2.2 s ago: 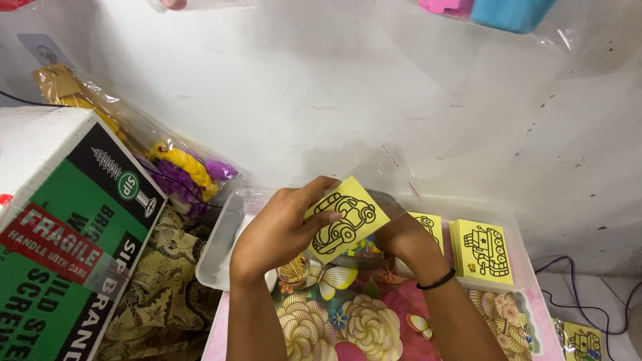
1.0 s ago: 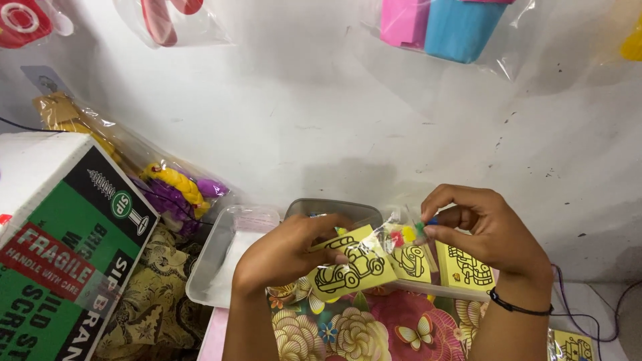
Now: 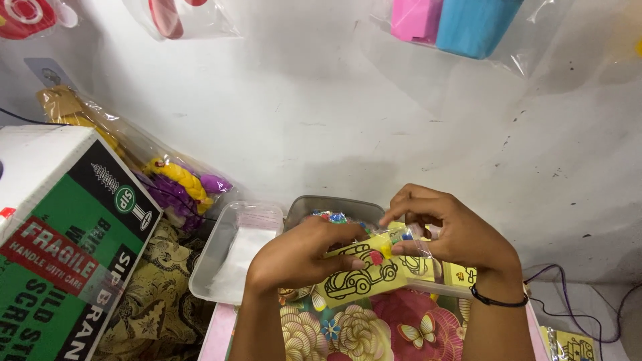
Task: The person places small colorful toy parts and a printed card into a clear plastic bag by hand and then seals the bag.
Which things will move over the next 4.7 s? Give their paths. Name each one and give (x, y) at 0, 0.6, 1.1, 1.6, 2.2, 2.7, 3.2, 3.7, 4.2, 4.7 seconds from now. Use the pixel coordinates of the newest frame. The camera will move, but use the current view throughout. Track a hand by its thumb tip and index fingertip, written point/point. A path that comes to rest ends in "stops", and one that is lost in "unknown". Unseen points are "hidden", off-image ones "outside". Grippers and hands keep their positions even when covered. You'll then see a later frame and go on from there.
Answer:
yellow car picture card: (361, 271) (366, 276) (379, 257) (382, 254) (383, 255) (380, 256) (324, 226) (322, 229) (326, 231) (328, 231)
clear plastic bag: (376, 267) (380, 271) (393, 254) (396, 253) (396, 254) (394, 255) (342, 223) (339, 221) (343, 225) (345, 225)
strip of small colorful pieces: (383, 254) (380, 254) (385, 238) (377, 233) (369, 235) (361, 236) (304, 206) (303, 212) (308, 214) (311, 214)
left hand: (357, 264)/(366, 248) (363, 267)/(367, 255) (365, 253)/(368, 227) (359, 241)/(364, 226) (359, 251)/(362, 235) (356, 246)/(358, 232) (303, 215)/(308, 205) (300, 221)/(304, 212) (305, 223)/(309, 211) (309, 222)/(312, 210)
right hand: (391, 250)/(388, 226) (388, 254)/(389, 253) (398, 240)/(405, 240) (394, 234)/(415, 236) (393, 237)/(397, 239) (390, 237)/(388, 235) (398, 228)/(398, 239) (314, 292)/(293, 282) (310, 292)/(288, 278) (312, 292)/(291, 287)

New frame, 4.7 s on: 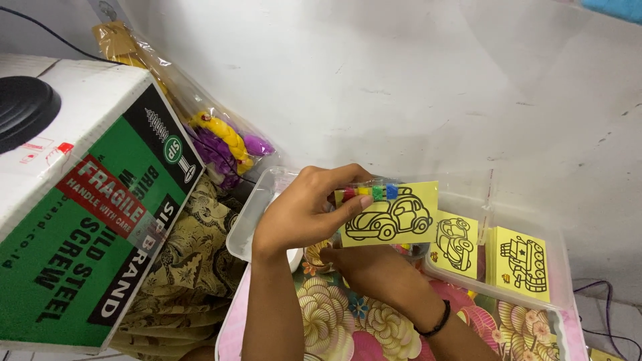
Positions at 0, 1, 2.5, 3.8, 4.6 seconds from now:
yellow car picture card: (388, 214) (408, 221) (436, 271) (446, 231) (453, 242)
clear plastic bag: (409, 210) (431, 215) (446, 266) (454, 212) (457, 225)
strip of small colorful pieces: (371, 193) (381, 195) (409, 250) (411, 231) (419, 251)
left hand: (369, 201)/(372, 188) (382, 206)/(383, 198) (398, 263)/(410, 239) (419, 234)/(419, 215) (421, 197)/(397, 187)
right hand: (349, 272)/(326, 263) (454, 225)/(449, 215) (479, 271)/(464, 249) (492, 221)/(528, 135) (488, 242)/(509, 170)

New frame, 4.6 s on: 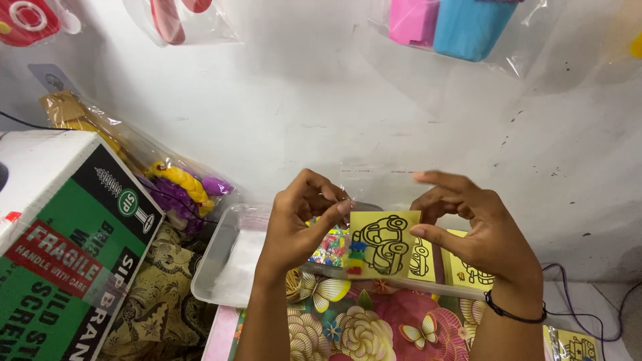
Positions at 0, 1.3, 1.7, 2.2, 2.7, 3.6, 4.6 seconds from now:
yellow car picture card: (382, 244) (383, 241) (388, 251) (386, 255) (408, 249) outside outside
clear plastic bag: (383, 229) (383, 239) (388, 251) (386, 255) (408, 249) outside outside
strip of small colorful pieces: (356, 257) (359, 251) (365, 267) (364, 274) (387, 269) outside outside
left hand: (350, 209)/(329, 203) (348, 215)/(351, 208) (371, 241)/(372, 207) (356, 239)/(362, 221) (364, 238)/(362, 233) (394, 261)/(397, 250) (342, 240)/(337, 237)
right hand: (413, 240)/(416, 177) (413, 226)/(414, 221) (413, 232)/(412, 225) (403, 244)/(386, 203) (421, 232)/(411, 226) outside outside

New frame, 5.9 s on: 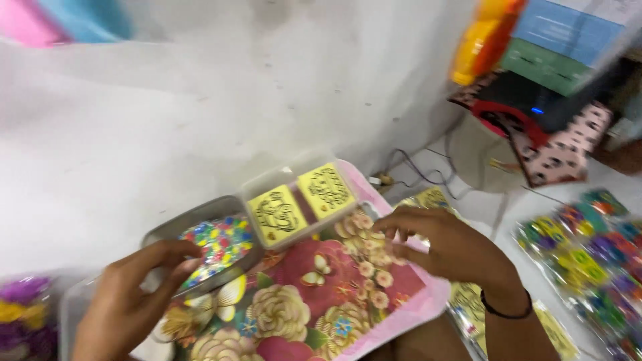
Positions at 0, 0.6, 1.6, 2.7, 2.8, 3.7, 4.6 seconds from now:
clear plastic bag: hidden hidden (116, 325) (78, 294) (113, 276) (184, 253) (187, 278)
left hand: (192, 266)/(196, 256) (149, 291)/(151, 283) (127, 318)/(126, 328) (91, 295)/(105, 278) (122, 296)/(132, 279) (161, 284)/(132, 234) (169, 299)/(160, 285)
right hand: (393, 251)/(379, 232) (265, 303)/(232, 281) (272, 259)/(245, 237) (218, 292)/(197, 253) (207, 305)/(187, 251) (208, 243)/(196, 244) (204, 266)/(213, 259)

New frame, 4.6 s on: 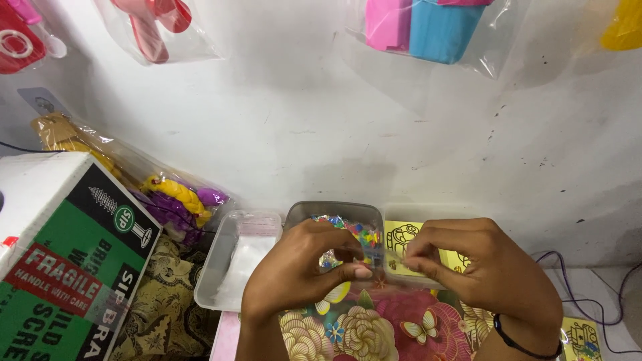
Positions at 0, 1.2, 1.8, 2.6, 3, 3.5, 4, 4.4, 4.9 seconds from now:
clear plastic bag: (386, 271) (378, 281) (373, 284) (370, 270) (354, 245) (355, 244) (356, 246) (356, 244) (354, 250)
yellow car picture card: (405, 244) (405, 244) (405, 244) (405, 244) (405, 244) (405, 244) (418, 249) (432, 242) (435, 218)
left hand: (370, 279)/(358, 259) (351, 276)/(355, 265) (350, 272)/(361, 261) (347, 259)/(354, 244) (334, 250)/(333, 231) (339, 256)/(338, 242) (338, 259)/(340, 242) (339, 257)/(339, 247) (335, 262)/(342, 248)
right hand: (406, 271)/(414, 270) (409, 283)/(402, 270) (408, 296)/(397, 297) (409, 302)/(384, 270) (417, 238)/(413, 223) (410, 256)/(402, 221) (415, 243)/(412, 227) (431, 223)/(431, 220) (486, 208)/(494, 189)

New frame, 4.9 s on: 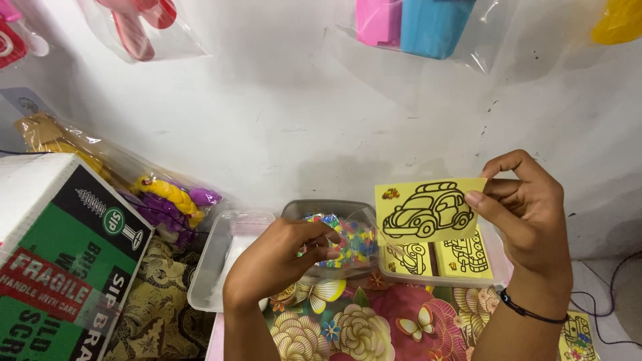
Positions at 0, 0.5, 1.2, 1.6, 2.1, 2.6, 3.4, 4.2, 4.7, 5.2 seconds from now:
clear plastic bag: (348, 246) (354, 242) (361, 253) (363, 257) (365, 255) (366, 259) (376, 269) (376, 265) (377, 264) (371, 266)
yellow car picture card: (428, 211) (411, 222) hidden hidden hidden hidden (321, 258) hidden hidden (306, 251)
left hand: (329, 258)/(335, 244) (332, 256)/(339, 244) (347, 262)/(347, 250) (353, 260)/(342, 253) (346, 256)/(342, 249) (343, 258)/(341, 249) (346, 265)/(336, 267) (349, 260)/(336, 263) (348, 258)/(336, 255) (349, 258)/(332, 262)
right hand: (478, 201)/(486, 182) (462, 207)/(469, 187) (437, 219)/(442, 197) (422, 227)/(426, 210) (414, 234)/(423, 224) (416, 234)/(421, 227) (411, 246)/(419, 243) (413, 245)/(421, 243) (417, 241)/(425, 239) (413, 247)/(403, 232)

